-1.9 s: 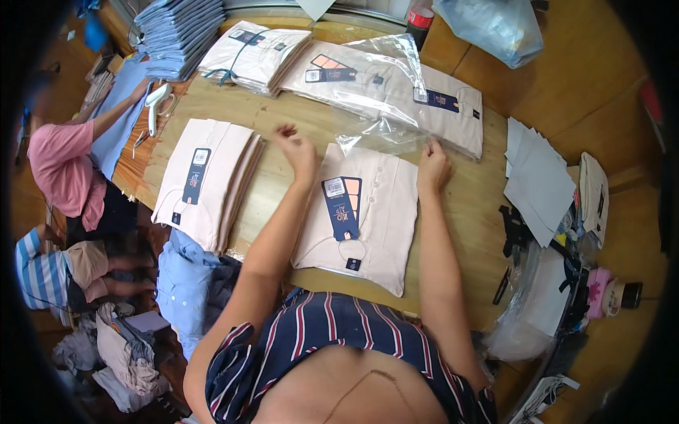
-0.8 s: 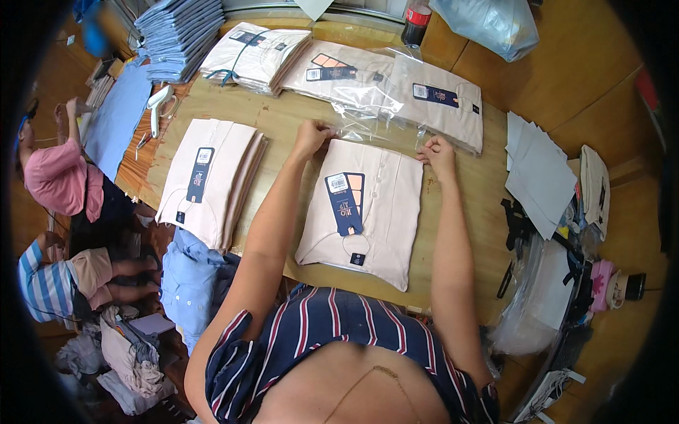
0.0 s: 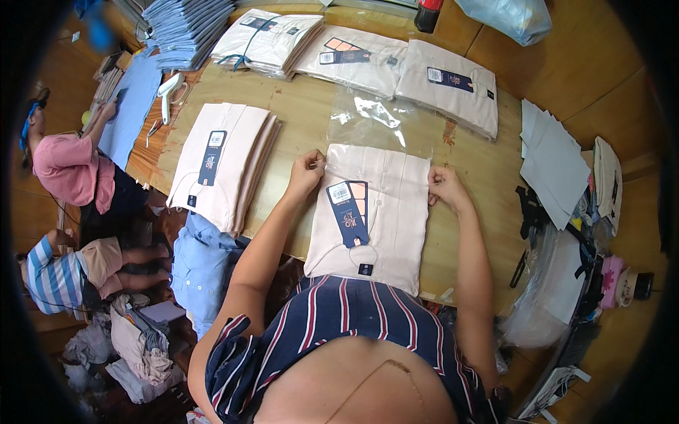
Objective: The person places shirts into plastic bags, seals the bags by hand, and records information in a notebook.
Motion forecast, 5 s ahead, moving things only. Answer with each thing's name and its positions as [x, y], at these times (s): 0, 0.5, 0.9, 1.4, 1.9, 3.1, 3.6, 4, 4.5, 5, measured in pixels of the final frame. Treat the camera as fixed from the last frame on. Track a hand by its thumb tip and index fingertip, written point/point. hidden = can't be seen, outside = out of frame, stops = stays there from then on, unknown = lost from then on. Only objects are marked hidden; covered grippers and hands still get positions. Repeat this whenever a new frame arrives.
folded pale pink shirt with tags: [371, 215] [365, 223] [338, 163] [370, 202] [373, 202] [376, 208] [496, 288] [422, 222] [391, 194] [396, 197]
clear plastic bag: [378, 138] [366, 212] [346, 170] [377, 207] [379, 207] [378, 211] [464, 246] [419, 182] [389, 195] [394, 195]
left hand: [322, 167]/[321, 168] [307, 287]/[313, 284] [329, 252]/[330, 257] [370, 234]/[374, 214] [355, 208]/[357, 178] [424, 203]/[439, 178] [477, 199]/[488, 169] [403, 62]/[408, 60] [335, 236]/[341, 235] [334, 207]/[331, 214]
right hand: [428, 188]/[430, 186] [417, 297]/[417, 292] [429, 215]/[433, 207] [411, 255]/[404, 235] [413, 247]/[400, 230] [424, 261]/[408, 251] [417, 311]/[448, 271] [536, 145]/[530, 136] [432, 250]/[427, 248] [453, 224]/[449, 230]

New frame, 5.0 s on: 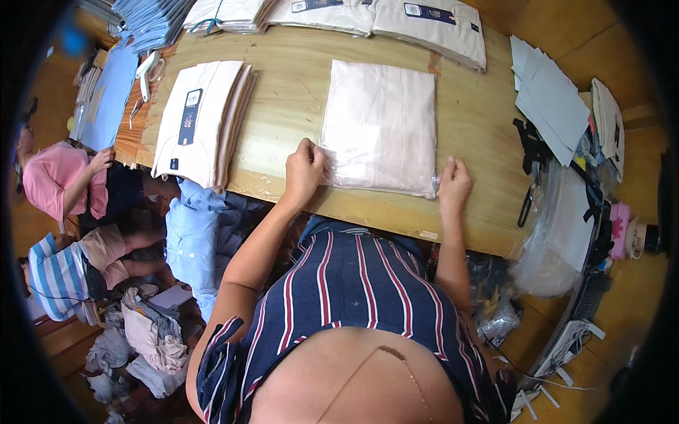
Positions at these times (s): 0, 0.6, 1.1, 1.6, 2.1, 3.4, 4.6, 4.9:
folded pale pink shirt with tags: [382, 127] [380, 128] [381, 125] [389, 126] [408, 140] [377, 158] outside outside
clear plastic bag: [382, 129] [380, 128] [381, 125] [389, 126] [408, 140] [377, 158] outside outside
left hand: [319, 148]/[317, 156] [323, 152]/[319, 148] [318, 154]/[313, 132] [329, 174]/[331, 154] [329, 81]/[311, 67] [449, 212]/[452, 155] [157, 168]/[151, 160] [174, 163]/[164, 160]
right hand: [449, 157]/[446, 166] [437, 153]/[441, 159] [430, 165]/[431, 146] [428, 193]/[430, 168] [502, 87]/[511, 70] [385, 129]/[395, 104] outside [253, 65]/[258, 54]

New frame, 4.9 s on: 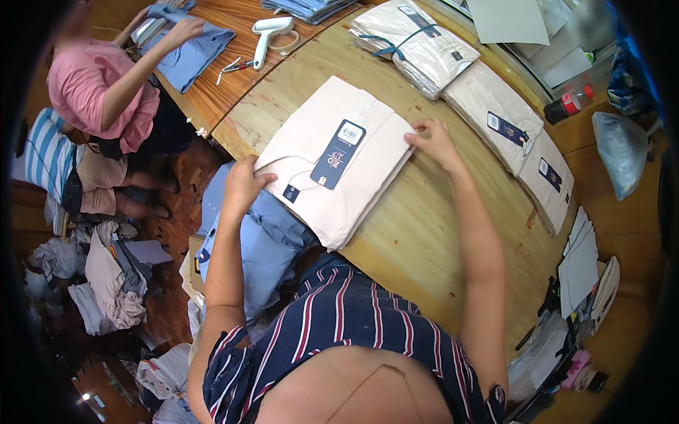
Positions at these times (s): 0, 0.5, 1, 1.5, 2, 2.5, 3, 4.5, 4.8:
folded pale pink shirt with tags: [332, 159] [335, 158] [443, 200] [483, 252] stops
clear plastic bag: hidden hidden hidden [537, 360] [526, 361] [512, 304] [513, 309] [514, 294] [518, 297]
white paper sheet: hidden hidden hidden [543, 360] [531, 360] [517, 299] [517, 300] [515, 277] [518, 281]
clear plastic bag: hidden hidden hidden hidden [519, 349] [508, 282] [515, 291] [550, 360] [550, 360]
white paper sheet: hidden hidden hidden hidden [524, 346] [514, 276] [521, 286] [554, 359] [554, 359]
left hand: [272, 175]/[257, 161] [270, 176]/[262, 145] [353, 210]/[354, 195] [437, 291]/[464, 266] [524, 325]/[528, 301] [499, 275]/[500, 270] [501, 275]/[501, 274] [511, 320]/[524, 312] [512, 305]/[525, 294]
right hand: [413, 132]/[419, 121] [352, 203]/[346, 186] [440, 266]/[444, 238] [514, 363]/[531, 364] [501, 350]/[509, 344] [507, 340]/[509, 335] [518, 349]/[516, 343] [487, 359]/[497, 356] [495, 333]/[499, 329]

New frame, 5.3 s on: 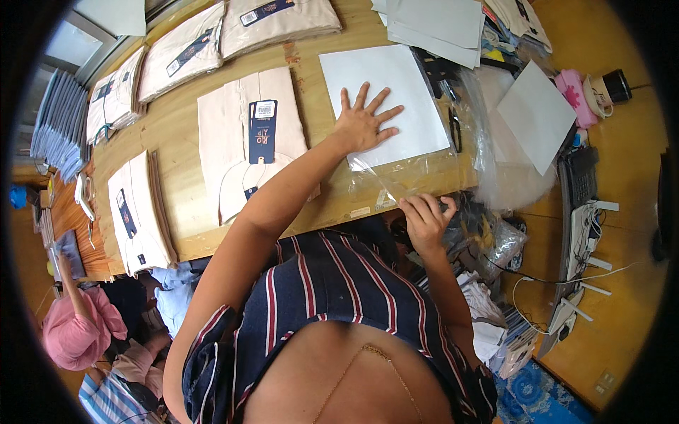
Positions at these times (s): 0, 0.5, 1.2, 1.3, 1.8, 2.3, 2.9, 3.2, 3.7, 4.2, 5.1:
clear plastic bag: [387, 119] [383, 126] [355, 151] [331, 139] [264, 194] [449, 273] [487, 320] [487, 335] [522, 266] hidden hidden
white paper sheet: [374, 110] [378, 118] [348, 145] [329, 132] [447, 17] stops
clear bag of crumpled plastic: [505, 244] [505, 244] [505, 244] [505, 244] [505, 244] [505, 244] [499, 237] [503, 216] [516, 235] [499, 220] [510, 218]
right hand: [409, 207]/[407, 202] [429, 220]/[426, 213] [429, 193]/[416, 189] [410, 178]/[399, 184] [446, 99]/[466, 89] [451, 265]/[451, 262] [469, 320]/[481, 325] [471, 334]/[480, 339] [519, 262]/[525, 257] [483, 232]/[483, 229] [485, 228]/[492, 226]

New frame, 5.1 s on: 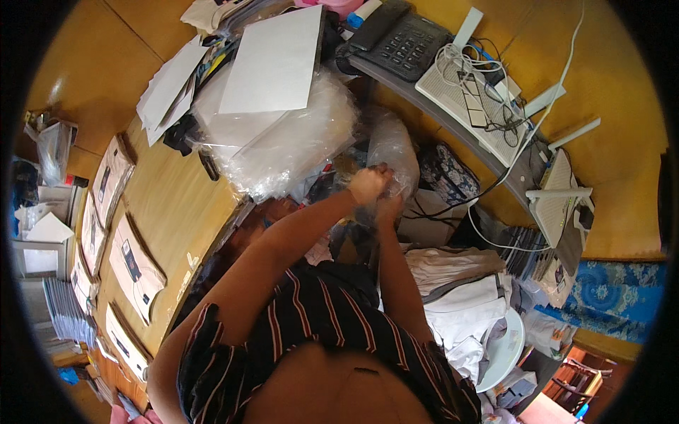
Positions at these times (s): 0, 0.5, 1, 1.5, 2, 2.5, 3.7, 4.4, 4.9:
clear plastic bag: [271, 69] [271, 69] [271, 69] [212, 131] [175, 198] [187, 189] [179, 197] [172, 198] [202, 204]
white paper sheet: [273, 61] [273, 61] [273, 61] [216, 112] [168, 193] [178, 184] hidden hidden [193, 199]
clear bag of crumpled plastic: [393, 159] [379, 143] [389, 157] [394, 175] stops
left hand: [380, 186]/[388, 175] [373, 188]/[374, 181] [322, 162]/[322, 152] [168, 187]/[166, 189] [177, 221]/[170, 211] [210, 222]/[207, 191] unknown
right hand: [380, 191]/[390, 181] [381, 169]/[383, 157] [397, 179]/[396, 174] [255, 172]/[243, 155] [215, 202]/[203, 193] [222, 210]/[222, 206] [206, 229]/[206, 225] [192, 251]/[185, 243] [244, 248]/[247, 243]

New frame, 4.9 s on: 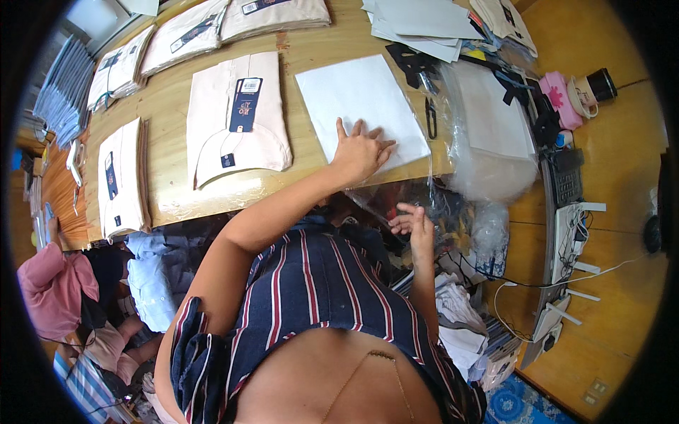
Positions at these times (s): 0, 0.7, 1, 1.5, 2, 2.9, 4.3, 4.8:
folded pale pink shirt with tags: [238, 114] [238, 114] [238, 114] [238, 114] [238, 114] [238, 114] [239, 146] [205, 116]
clear plastic bag: [366, 127] [366, 131] [209, 139] [171, 152] [185, 153] outside [228, 105] [209, 121]
white paper sheet: [361, 114] [384, 146] [436, 66] [407, 7] stops
left hand: [389, 148]/[385, 137] [285, 85]/[275, 89] [147, 184]/[142, 198] [170, 121]/[155, 109] [184, 95]/[184, 81] [137, 30]/[131, 28] [202, 203]/[195, 198] [228, 219]/[233, 211]
right hand: [411, 208]/[403, 202] [440, 187]/[435, 183] [471, 110]/[468, 109] [213, 147]/[216, 119] [216, 136]/[221, 141] outside [311, 169]/[310, 167] [322, 127]/[324, 120]

